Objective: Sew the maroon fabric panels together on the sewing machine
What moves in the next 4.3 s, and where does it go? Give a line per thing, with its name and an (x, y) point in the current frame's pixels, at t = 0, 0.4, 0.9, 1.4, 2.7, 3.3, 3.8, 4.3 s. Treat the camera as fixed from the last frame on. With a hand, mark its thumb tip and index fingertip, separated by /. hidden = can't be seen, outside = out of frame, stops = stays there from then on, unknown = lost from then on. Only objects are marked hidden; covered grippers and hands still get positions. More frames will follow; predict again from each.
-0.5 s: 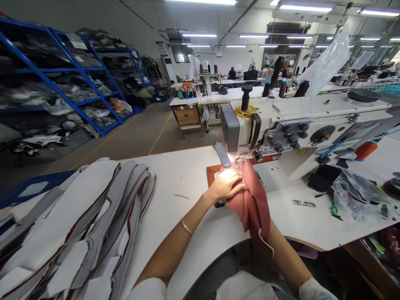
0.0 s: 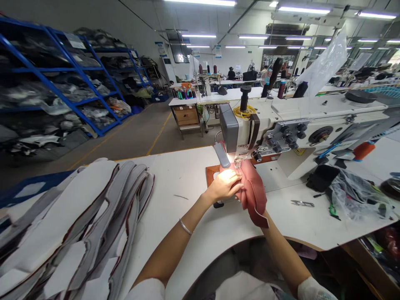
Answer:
maroon fabric panel with black patch: (252, 188) (251, 181) (251, 172) (248, 166) hidden (248, 170) stops
maroon fabric panel with grey strip: (69, 204) (69, 204) (69, 204) (69, 204) (8, 245) (188, 253) (228, 237) (233, 235)
left hand: (243, 185)/(243, 180) (241, 184)/(243, 180) (239, 181)/(241, 176) (234, 175)/(236, 172) (70, 186)/(61, 187) (209, 212)/(202, 199) (222, 194)/(227, 194) (233, 180)/(233, 183)

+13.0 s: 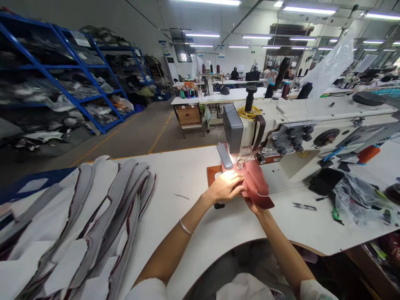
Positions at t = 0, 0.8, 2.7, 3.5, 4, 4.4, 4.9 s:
maroon fabric panel with grey strip: (256, 183) (254, 170) (236, 163) stops
maroon fabric panel with white lining and black patch: (53, 212) (53, 212) (171, 221) (229, 219) (232, 257) (244, 245) (237, 227)
left hand: (244, 187)/(245, 181) (239, 181)/(241, 175) (184, 230)/(191, 214) (237, 229)/(236, 212) (231, 190)/(233, 196) (248, 196)/(245, 205) (240, 172)/(240, 174)

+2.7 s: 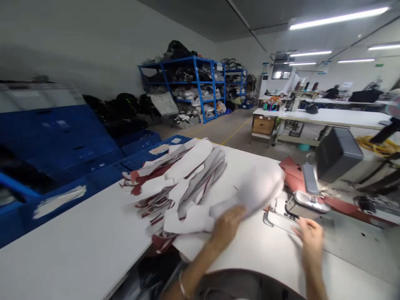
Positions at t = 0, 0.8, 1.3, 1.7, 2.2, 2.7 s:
maroon fabric panel with white lining and black patch: (241, 202) (292, 239) (285, 277) (300, 278) (296, 254) (294, 251)
left hand: (237, 216)/(245, 208) (286, 258)/(291, 240) (296, 213)/(293, 221) (315, 234)/(305, 241) (313, 201)/(312, 204) unknown

